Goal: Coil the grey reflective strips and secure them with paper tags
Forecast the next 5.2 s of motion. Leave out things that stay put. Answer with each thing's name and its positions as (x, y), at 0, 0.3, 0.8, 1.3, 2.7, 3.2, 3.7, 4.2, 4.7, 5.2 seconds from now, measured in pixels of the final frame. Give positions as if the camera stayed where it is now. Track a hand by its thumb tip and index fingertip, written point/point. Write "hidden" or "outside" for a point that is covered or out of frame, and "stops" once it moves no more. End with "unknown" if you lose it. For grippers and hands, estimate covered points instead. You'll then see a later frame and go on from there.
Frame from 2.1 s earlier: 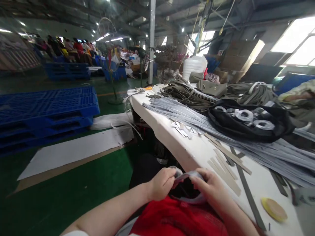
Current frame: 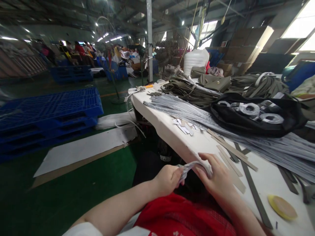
grey reflective strip: (192, 167) (180, 163) (185, 185) (176, 168) (190, 209) (184, 213) (185, 212) (184, 213) (183, 212) (179, 218)
paper tag: (235, 180) (235, 180) (235, 180) (235, 180) (235, 180) (235, 180) (235, 180) (222, 164) (200, 199) hidden
left hand: (184, 167)/(183, 186) (170, 155)/(184, 168) (186, 171)/(185, 195) (169, 149)/(177, 163) (195, 187)/(199, 186) (190, 192)/(189, 199) (191, 196)/(192, 204) (190, 194)/(190, 202) (189, 190)/(191, 201) (190, 194)/(192, 202)
right hand: (199, 170)/(196, 162) (172, 188)/(170, 197) (191, 174)/(188, 168) (176, 183)/(174, 186) (190, 204)/(191, 202) (187, 213)/(184, 214) (220, 177)/(221, 174) (231, 174)/(232, 178) (211, 204)/(216, 210) (191, 207)/(191, 210)

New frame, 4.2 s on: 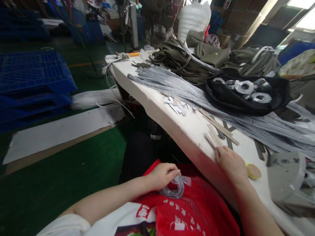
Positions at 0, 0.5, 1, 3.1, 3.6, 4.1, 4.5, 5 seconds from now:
grey reflective strip: (174, 187) (173, 186) (169, 191) (177, 192) (178, 191) (185, 193) (180, 192) (180, 191)
paper tag: (211, 142) (188, 177) hidden (190, 177) (191, 176) (189, 182) (186, 181) (185, 180)
left hand: (180, 171)/(179, 177) (179, 168)/(180, 175) (180, 171)/(181, 177) (183, 179)/(179, 182) (183, 179)/(179, 182) (185, 186)/(183, 189) (185, 183)/(183, 184) (184, 181)/(181, 180)
right hand: (218, 150)/(217, 153) (201, 180)/(204, 183) (180, 182)/(181, 184) unknown

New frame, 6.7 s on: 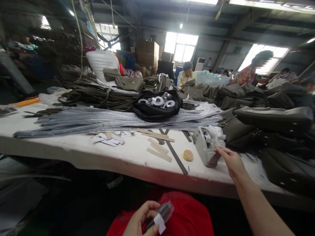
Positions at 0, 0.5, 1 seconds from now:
grey reflective strip: (161, 216) (158, 211) (150, 202)
paper tag: (159, 223) (158, 217) (151, 206)
left hand: (161, 225)/(160, 210) (160, 216)/(159, 204) (150, 212)/(149, 200)
right hand: (218, 148)/(216, 151) (213, 171)/(213, 175) (154, 212)/(162, 223)

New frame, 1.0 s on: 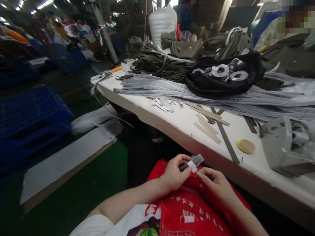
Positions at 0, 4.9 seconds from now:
left hand: (191, 170)/(191, 162) (169, 155)/(172, 140)
right hand: (197, 172)/(201, 183) (192, 114)/(184, 113)

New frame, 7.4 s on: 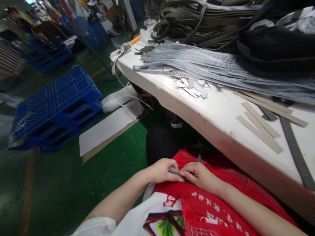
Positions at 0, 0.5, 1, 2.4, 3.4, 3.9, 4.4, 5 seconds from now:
grey reflective strip: (176, 173) (183, 165) (182, 130) (204, 149) (197, 151) (190, 157) (169, 140) (184, 137)
left hand: (184, 183)/(177, 176) (192, 171)/(183, 172) (182, 125)/(190, 124) (197, 147)/(198, 139) (195, 145)/(199, 168) (188, 134)/(193, 163) (159, 113)/(172, 116) (169, 117)/(186, 141)
right hand: (180, 173)/(183, 183) (186, 164)/(187, 169) (190, 147)/(186, 147) (209, 163)/(207, 170) (211, 152)/(201, 136) (191, 161)/(189, 159) (182, 179)/(180, 179) (197, 144)/(192, 142)

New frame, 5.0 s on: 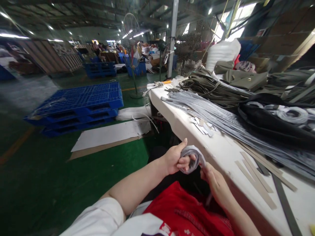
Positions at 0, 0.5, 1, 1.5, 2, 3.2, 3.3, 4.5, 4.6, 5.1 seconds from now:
grey reflective strip: (192, 158) (199, 168) (201, 171) (203, 224) (202, 218) (193, 213) (194, 214) (197, 222) (197, 220) (197, 219)
paper tag: (255, 186) (255, 186) (255, 186) (255, 186) (255, 186) (211, 214) (203, 218) (205, 207) (203, 204) (204, 204)
left hand: (186, 138)/(195, 159) (201, 169)/(189, 174) (195, 149)/(206, 168) (209, 204)/(214, 198) (209, 208)/(210, 213) (199, 194)/(203, 203) (201, 195)/(204, 205) (207, 210)/(204, 214) (205, 206)/(202, 209) (205, 205)/(201, 201)
right hand: (202, 167)/(196, 168) (206, 175)/(205, 180) (209, 167)/(198, 178) (202, 216)/(200, 215) (203, 226)/(196, 218) unknown

